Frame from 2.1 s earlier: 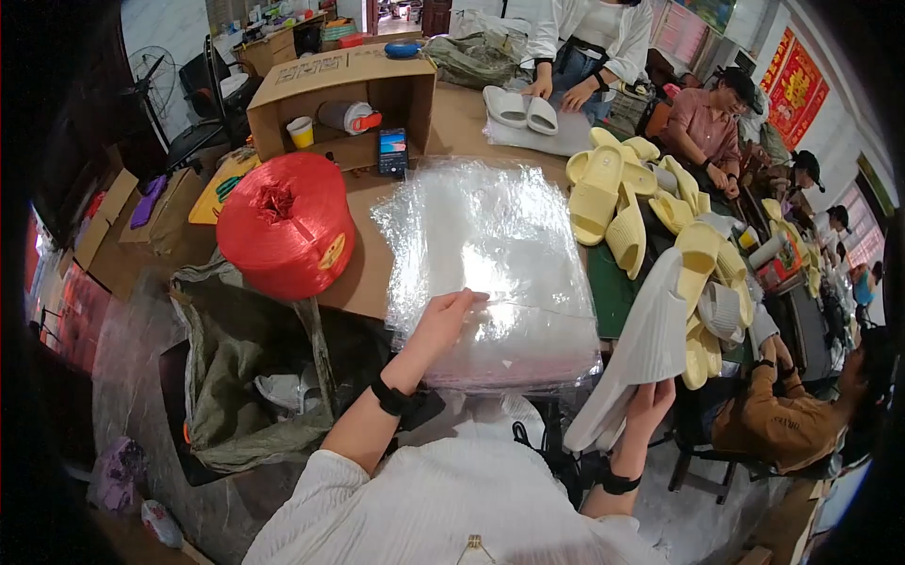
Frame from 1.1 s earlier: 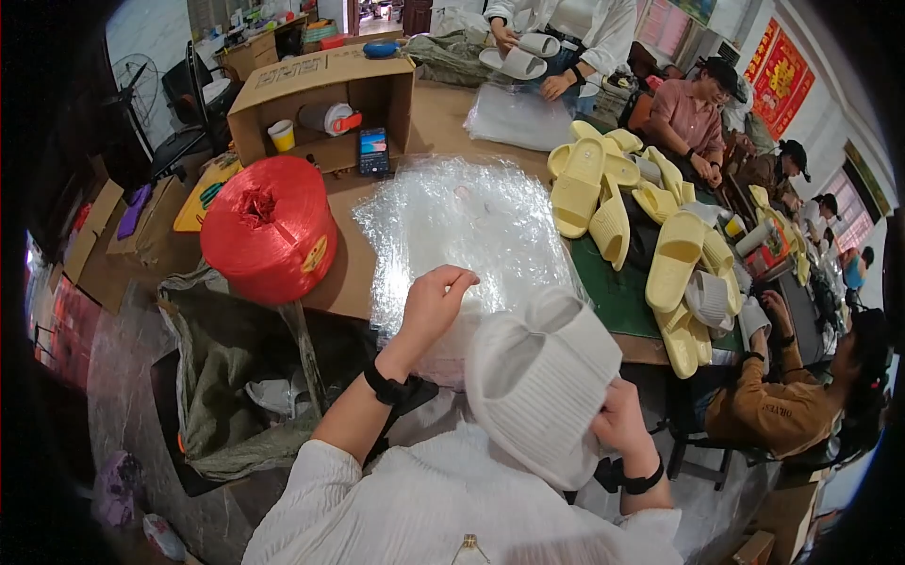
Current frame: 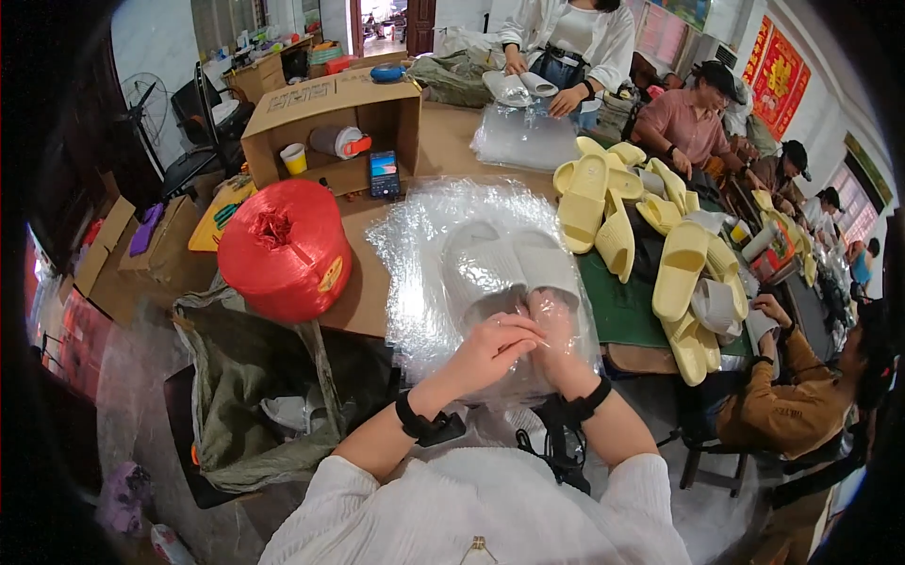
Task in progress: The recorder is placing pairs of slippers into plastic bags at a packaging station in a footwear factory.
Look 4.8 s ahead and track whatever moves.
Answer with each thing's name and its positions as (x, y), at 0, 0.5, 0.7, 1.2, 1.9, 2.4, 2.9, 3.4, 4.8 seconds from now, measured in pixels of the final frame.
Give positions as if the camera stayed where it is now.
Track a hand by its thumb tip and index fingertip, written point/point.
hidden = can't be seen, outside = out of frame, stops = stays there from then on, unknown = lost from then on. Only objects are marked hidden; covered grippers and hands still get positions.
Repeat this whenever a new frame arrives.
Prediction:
clear plastic bag: (498, 290) (493, 292) (497, 298) (497, 297) (499, 299) (501, 298) (502, 290) (503, 287) (518, 272)
left hand: (528, 344)/(537, 340) (465, 328)/(460, 313) (425, 318)/(420, 332) (443, 352)/(436, 351) (418, 379)/(452, 352) (431, 376)/(441, 366) (427, 324)/(442, 346) (431, 322)/(442, 342) (489, 328)/(468, 299)
right hand: (515, 311)/(527, 308) (517, 335)/(524, 306) (596, 344)/(591, 353) (572, 344)/(574, 347) (590, 374)/(577, 353) (589, 347)/(584, 346) (582, 328)/(578, 333) (575, 330)/(581, 332) (536, 339)/(562, 319)

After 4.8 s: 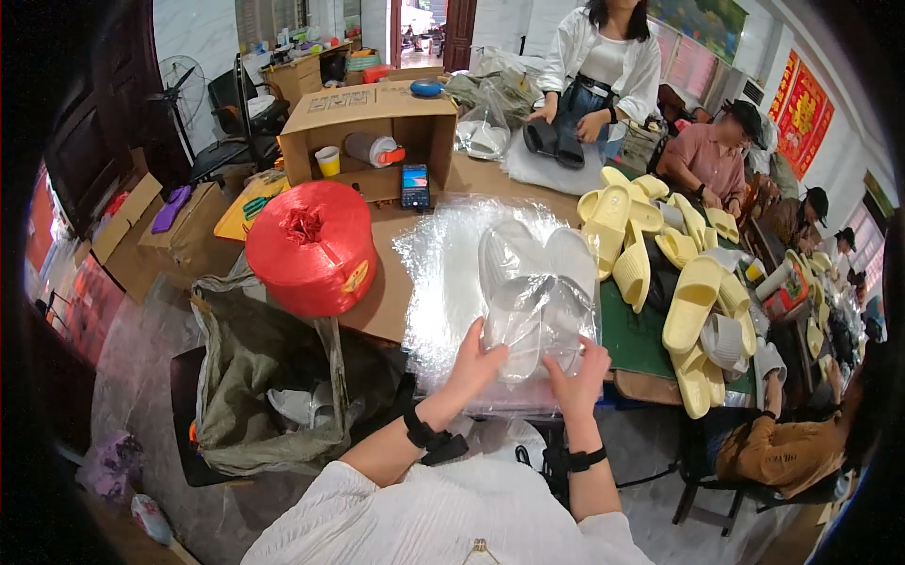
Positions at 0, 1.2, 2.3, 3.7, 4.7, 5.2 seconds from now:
pair of light gray slippers: (537, 294) (198, 244) (289, 349) stops
clear plastic bag: (537, 294) (199, 251) (289, 349) stops
pair of light gray slippers: hidden hidden (703, 279) (703, 244) (489, 298) (506, 296)
left hand: (505, 344)/(487, 314) (227, 326)/(201, 309) (274, 336)/(251, 335) (499, 364)/(497, 324) (494, 359)/(495, 318) (494, 363)/(488, 326)
right hand: (548, 360)/(575, 343) (559, 375)/(572, 352) (547, 386)/(559, 366) (700, 269)/(707, 273) (457, 310)/(469, 309) (521, 301)/(546, 292)

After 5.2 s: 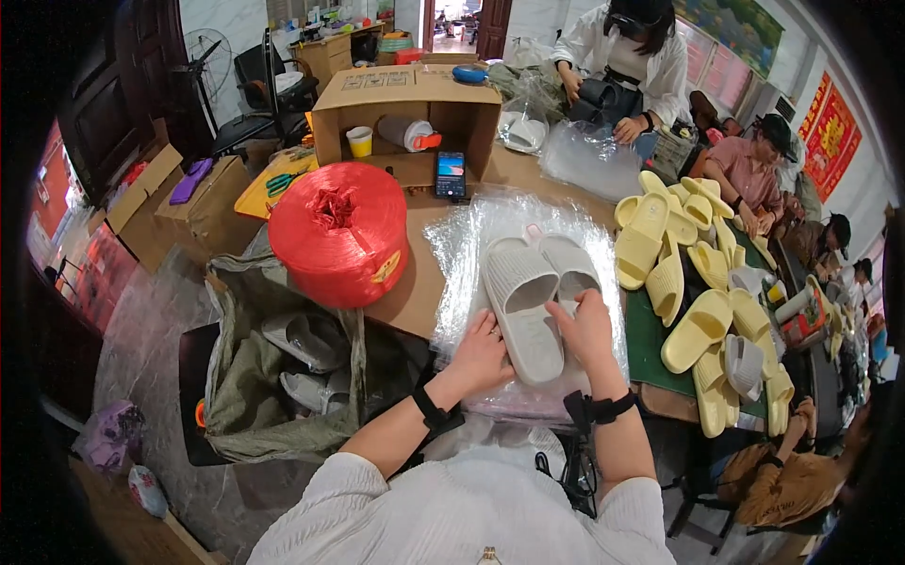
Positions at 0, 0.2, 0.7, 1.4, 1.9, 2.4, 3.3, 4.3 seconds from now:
pair of light gray slippers: (542, 299) (542, 299) (590, 316) (663, 401) (631, 397) (627, 396) (608, 422) (576, 346)
clear plastic bag: (530, 308) (530, 308) (530, 308) (530, 308) (530, 308) (533, 304) (534, 304) (556, 317)
left hand: (521, 366)/(516, 326) (519, 366)/(515, 328) (528, 367)/(528, 325) (531, 401)/(541, 351) (534, 385)/(539, 331) (535, 357)/(535, 345) (543, 331)/(544, 329) (577, 378)/(599, 357)
right hand: (554, 305)/(579, 297) (542, 300)/(564, 293) (594, 310)/(605, 314) (675, 419)/(681, 407) (642, 409)/(647, 398) (639, 408)/(642, 399) (614, 432)/(617, 409) (582, 362)/(591, 354)

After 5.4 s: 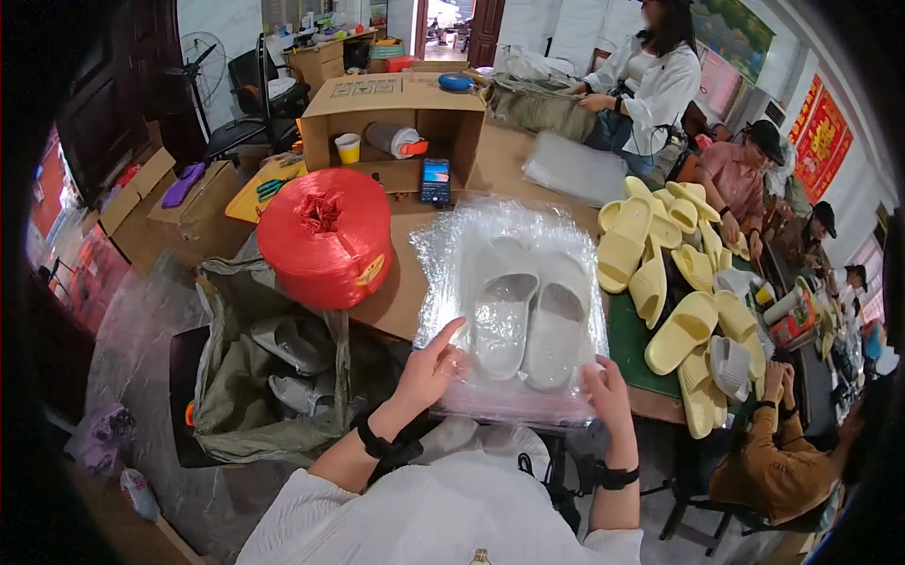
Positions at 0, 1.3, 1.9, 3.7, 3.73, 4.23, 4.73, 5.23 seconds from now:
pair of light gray slippers: (529, 314) (533, 299) (533, 303) (465, 255) (422, 242) (236, 317) (291, 344) (291, 344)
clear plastic bag: (526, 318) (525, 313) (529, 316) (465, 262) (427, 249) (236, 317) (291, 344) (291, 344)
left hand: (456, 361)/(460, 321) (434, 358)/(436, 318) (455, 359)/(450, 318) (419, 353)/(411, 323) (387, 349)/(378, 320) (267, 352)/(258, 348) (338, 393)/(338, 388) (303, 343)/(290, 334)
right hand: (589, 371)/(596, 359) (617, 381)/(611, 365) (603, 375)/(605, 355) (533, 405)/(559, 361) (540, 398)/(567, 357) (550, 390)/(565, 365) stops

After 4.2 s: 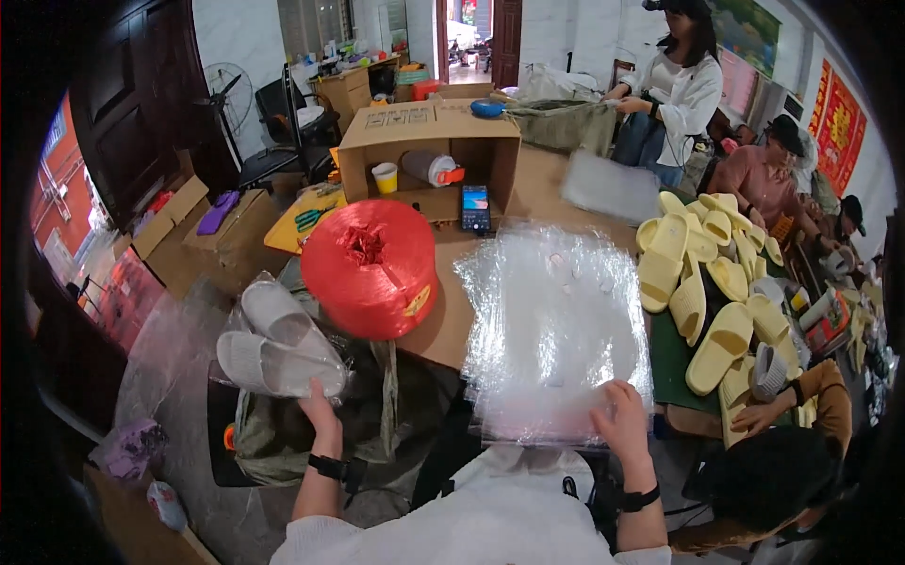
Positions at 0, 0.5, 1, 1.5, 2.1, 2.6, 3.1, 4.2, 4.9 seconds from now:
pair of light gray slippers: (280, 346) (336, 373) stops
clear plastic bag: (280, 346) (336, 373) stops
pair of yellow slippers: (674, 280) (674, 280) (674, 280) (674, 280) (674, 280) (674, 280) (674, 280) (694, 271) (563, 319)
left hand: (310, 378)/(300, 374) (380, 418)/(380, 413) (346, 369)/(333, 360) (550, 381)/(555, 349) (550, 383)/(552, 351) (548, 387)/(550, 353) (547, 385)/(550, 351) (555, 386)/(556, 351) (554, 386)/(550, 358)
right hand: (595, 413)/(610, 387) (593, 413)/(609, 388) (593, 413)/(609, 387) (590, 414)/(605, 387) (681, 331)/(700, 316) (681, 325)/(697, 304) (722, 360)/(724, 342) (703, 269)/(709, 260) (572, 314)/(582, 303)

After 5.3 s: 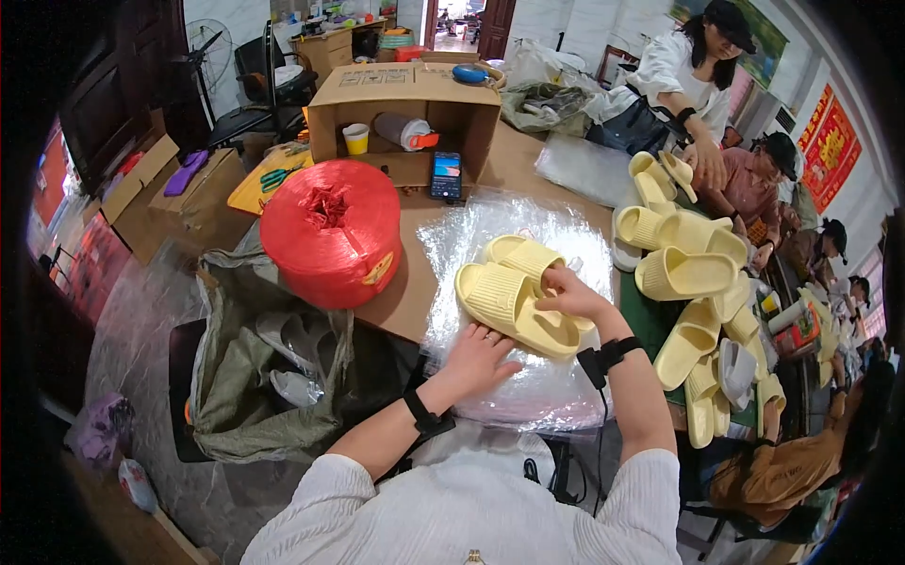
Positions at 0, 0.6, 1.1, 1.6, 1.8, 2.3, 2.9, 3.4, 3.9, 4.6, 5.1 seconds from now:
pair of yellow slippers: (525, 294) (566, 319) (596, 350) (634, 419) (627, 422) (625, 423) (577, 418) (561, 382) (558, 381) (565, 379) (563, 314)
clear plastic bag: (518, 311) (518, 311) (518, 311) (518, 311) (523, 308) (524, 311) (527, 310) (528, 306) (529, 305) (531, 308) (546, 312)
left hand: (519, 366)/(515, 338) (521, 365)/(520, 329) (524, 357)/(522, 321) (516, 400)/(526, 356) (518, 388)/(528, 352) (517, 370)/(525, 358) (543, 364)/(548, 355) (530, 357)/(532, 320) (505, 358)/(530, 319) (540, 356)/(552, 339) (530, 400)/(548, 392)
right hand: (536, 307)/(537, 290) (560, 307)/(576, 310) (605, 352)/(614, 359) (642, 422)/(644, 416) (633, 423)/(637, 414) (631, 424)/(638, 410) (582, 422)/(593, 421) (553, 376)/(565, 382) (552, 380)/(565, 384) (559, 377)/(572, 377) (561, 316)/(573, 320)

